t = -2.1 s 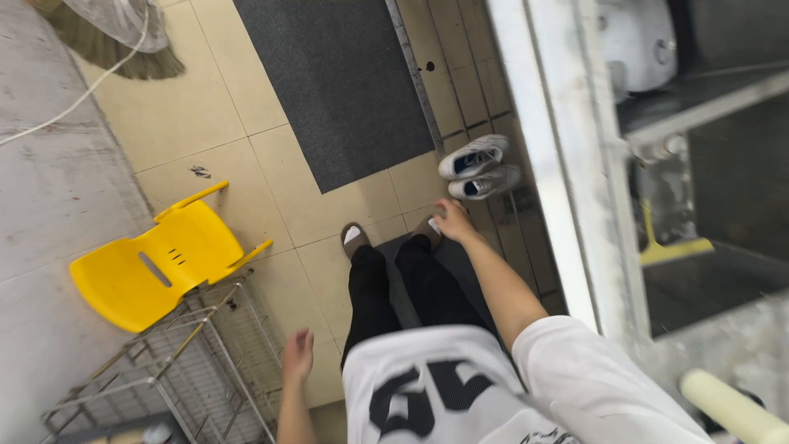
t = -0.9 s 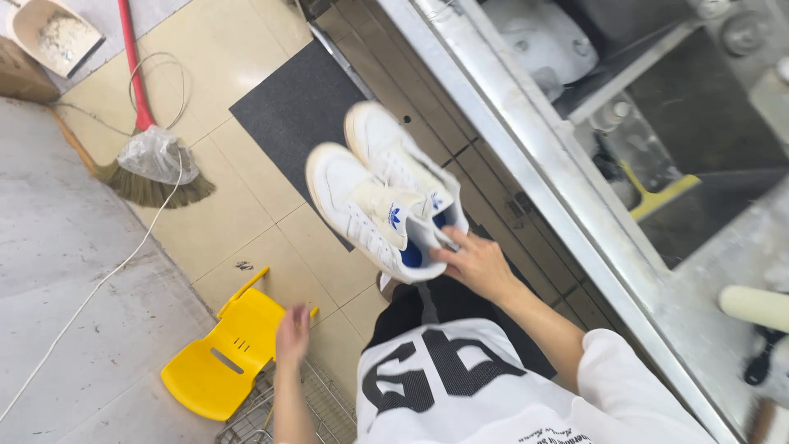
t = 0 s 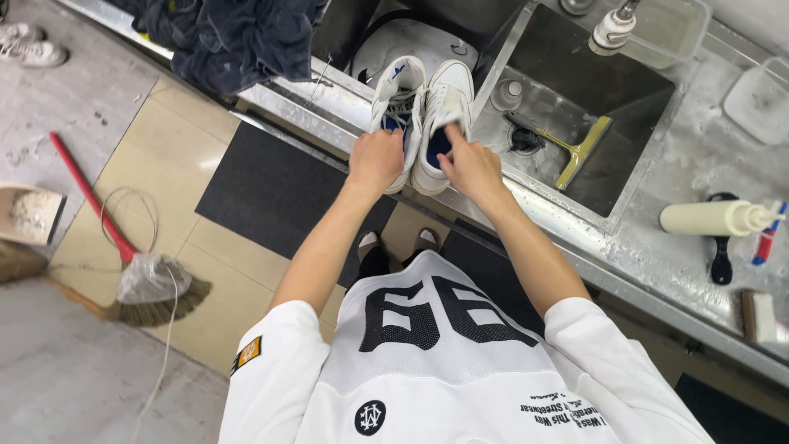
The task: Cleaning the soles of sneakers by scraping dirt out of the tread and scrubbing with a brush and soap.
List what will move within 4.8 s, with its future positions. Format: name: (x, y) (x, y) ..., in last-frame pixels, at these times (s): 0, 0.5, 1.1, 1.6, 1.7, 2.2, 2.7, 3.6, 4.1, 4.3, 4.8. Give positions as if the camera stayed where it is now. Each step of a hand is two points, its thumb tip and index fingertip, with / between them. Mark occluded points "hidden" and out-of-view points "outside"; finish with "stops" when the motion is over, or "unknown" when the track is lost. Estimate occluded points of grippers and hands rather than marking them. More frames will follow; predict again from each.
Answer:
white sneaker with blue insole: (396, 113) (413, 107) (392, 116) stops
bunch of white shoelaces: (401, 104) (424, 105) (464, 108) (567, 114) (581, 110) (578, 122) (600, 107) outside outside outside (654, 27)
left hand: (395, 151)/(395, 144) (433, 129)/(413, 97) (447, 126)/(445, 111) (535, 153)/(536, 68) (535, 153)/(546, 110) (598, 132)/(597, 128) (561, 160)/(585, 126) (474, 176)/(480, 159) (470, 176)/(476, 159) (470, 179)/(473, 162) (456, 188)/(459, 170)
right hand: (438, 160)/(443, 138) (442, 148)/(479, 83) (499, 103)/(452, 86) (578, 90)/(567, 86) (589, 87)/(577, 84) (613, 113)/(557, 103) (606, 91)/(606, 79) outside outside outside (675, 8)/outside

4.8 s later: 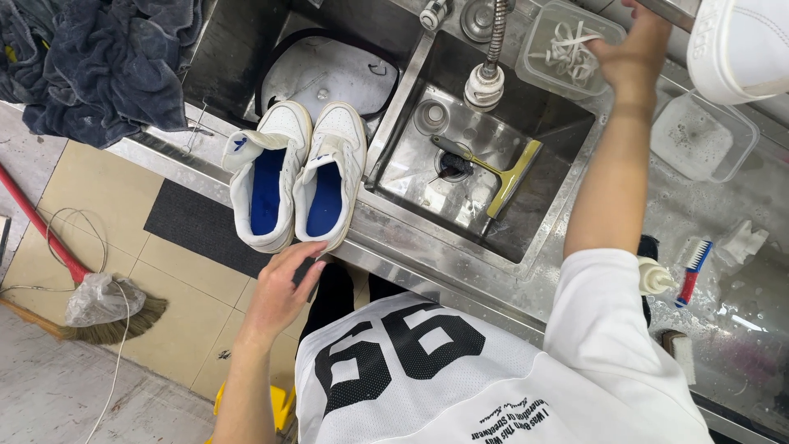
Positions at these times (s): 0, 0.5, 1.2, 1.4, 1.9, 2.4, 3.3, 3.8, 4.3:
white sneaker with blue insole: (330, 175) (330, 175) (330, 175) (330, 175) (330, 175) (331, 168) (412, 159) (468, 151) (455, 151)
left hand: (322, 265)/(326, 245) (272, 278)/(273, 256) (235, 310)/(233, 301) (238, 289)/(235, 275) (320, 257)/(321, 241) (349, 233)/(334, 211) (364, 135)/(363, 132) (466, 161)/(446, 109) (442, 173)/(439, 119)
right hand: (584, 38)/(621, 6) (619, 19)/(624, 11) (524, 93)/(514, 93) (465, 168)/(458, 163) (430, 112)/(425, 102) (411, 62)/(417, 18) (470, 141)/(464, 147) (516, 169)/(509, 171) (469, 184)/(460, 180)

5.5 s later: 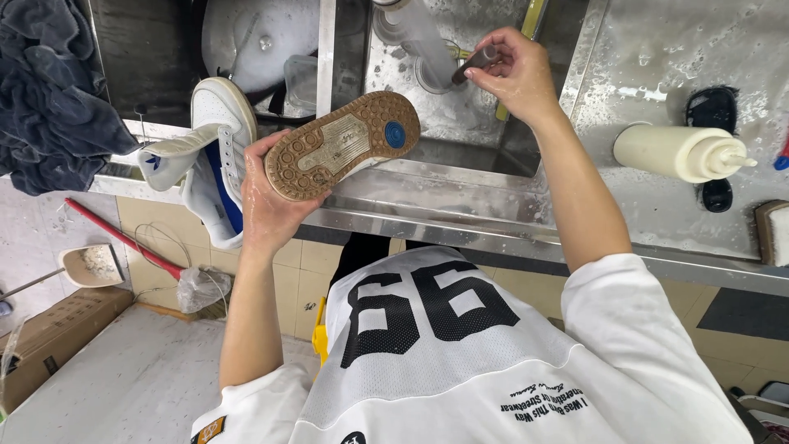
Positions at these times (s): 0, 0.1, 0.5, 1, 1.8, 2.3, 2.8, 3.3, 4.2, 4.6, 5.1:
white sneaker with blue insole: (343, 144) (344, 144) (343, 145) (358, 125) (430, 66) (456, 65) (439, 47) (449, 51) (444, 49) (432, 48) (440, 56)
metal pick with brown handle: (476, 63) (461, 73) (439, 82) (449, 86) (523, 37) (521, 73) (519, 58) (513, 63) (509, 69) (489, 74) (505, 47)
left hand: (332, 193)/(280, 137) (331, 193)/(282, 138) (333, 192)/(286, 137) (360, 170)/(303, 115) (425, 112)/(380, 52) (444, 113)/(403, 48) (441, 85)/(393, 31) (444, 94)/(405, 37) (443, 90)/(402, 34) (434, 88)/(402, 37) (441, 93)/(407, 39)
right hand: (466, 72)/(478, 51) (457, 77)/(462, 59) (400, 98)/(404, 92) (406, 80)/(413, 79) (471, 39)/(483, 36) (462, 87)/(483, 83) (465, 58)/(482, 59) (457, 71)/(478, 72) (453, 67)/(472, 70) (446, 65)/(458, 72) (449, 65)/(472, 64)

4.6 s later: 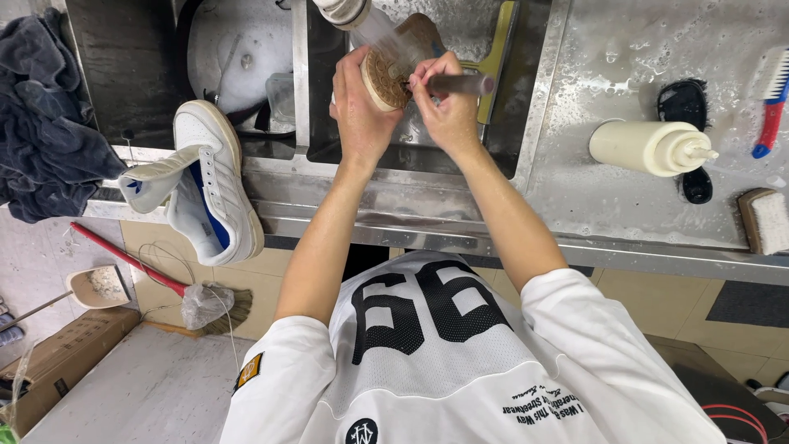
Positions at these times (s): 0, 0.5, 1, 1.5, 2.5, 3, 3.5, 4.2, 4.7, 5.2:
white sneaker with blue insole: (399, 62) (407, 69) (411, 71) (411, 73) (402, 60) (403, 49) (402, 51) (406, 56) stops
metal pick with brown handle: (454, 84) (466, 57) (474, 60) (468, 61) (460, 60) (467, 53) (468, 61) (468, 72) (469, 76) (471, 79)
left hand: (405, 100)/(369, 53) (411, 104)/(373, 56) (411, 115)/(378, 58) (414, 110)/(378, 57) (406, 94)/(372, 50) (410, 83)/(367, 42) (408, 86)/(362, 46) (407, 97)/(361, 46) (406, 91)/(359, 45) (407, 100)/(361, 47)
right hand: (412, 77)/(424, 83) (414, 78)/(436, 75) (423, 78)/(440, 76) (417, 84)/(438, 81) (414, 67)/(431, 70) (416, 59)/(434, 62) (417, 67)/(435, 69) (417, 77)/(435, 79) stops

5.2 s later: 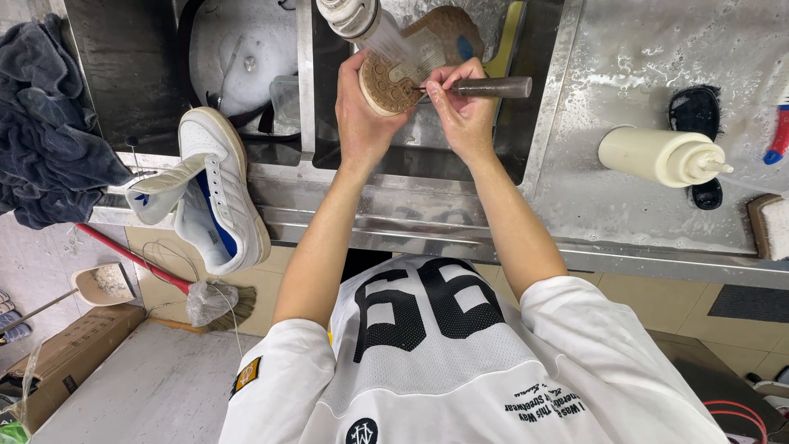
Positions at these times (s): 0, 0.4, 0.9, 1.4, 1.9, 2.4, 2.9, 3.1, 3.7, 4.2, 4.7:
white sneaker with blue insole: (419, 59) (424, 62) (423, 66) (425, 65) (418, 61) (410, 58) (397, 42) (400, 37) (427, 77) (428, 80) (427, 84)
metal pick with brown handle: (482, 88) (485, 92) (488, 84) (488, 84) (481, 86) (479, 72) (473, 58) (492, 57) (488, 91) stops
left hand: (415, 107)/(370, 53) (418, 109)/(370, 56) (417, 113)/(368, 59) (418, 112)/(369, 59) (416, 104)/(371, 53) (412, 97)/(366, 50) (402, 83)/(352, 36) (400, 79)/(355, 17) (421, 124)/(380, 67) (422, 125)/(379, 67) (420, 131)/(379, 71)
right hand: (429, 82)/(446, 88) (432, 86)/(450, 90) (432, 89)/(450, 91) (433, 89)/(451, 91) (427, 87)/(445, 92) (422, 85)/(442, 83) (429, 64)/(442, 67) (441, 58)/(455, 61) (432, 98)/(450, 100) stops

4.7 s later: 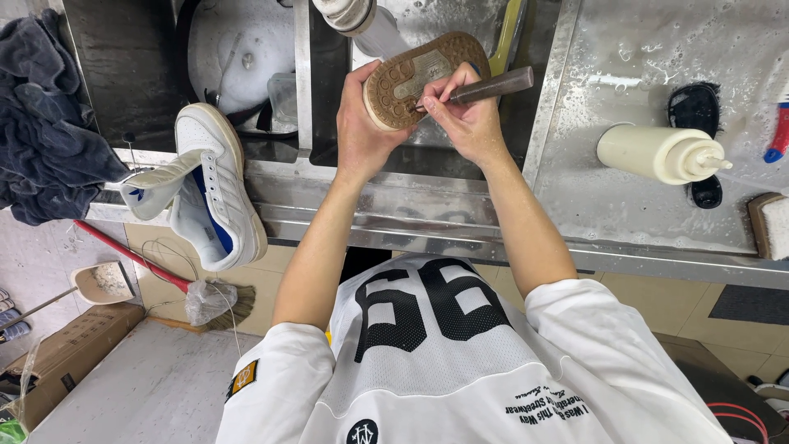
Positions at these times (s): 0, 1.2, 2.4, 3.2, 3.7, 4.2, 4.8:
white sneaker with blue insole: (424, 80) (424, 87) (401, 152) (402, 159) stops
metal pick with brown handle: (483, 89) (483, 98) (453, 169) (452, 187) (450, 185) stops
left hand: (417, 128)/(376, 67) (416, 135)/(371, 77) (394, 193)/(352, 144) (396, 200)/(350, 158) stops
right hand: (425, 97)/(446, 98) (425, 110)/(444, 108) (400, 178)/(420, 176) (400, 191)/(417, 190) (401, 185)/(416, 185) (400, 189)/(417, 189) (395, 192)/(413, 191)

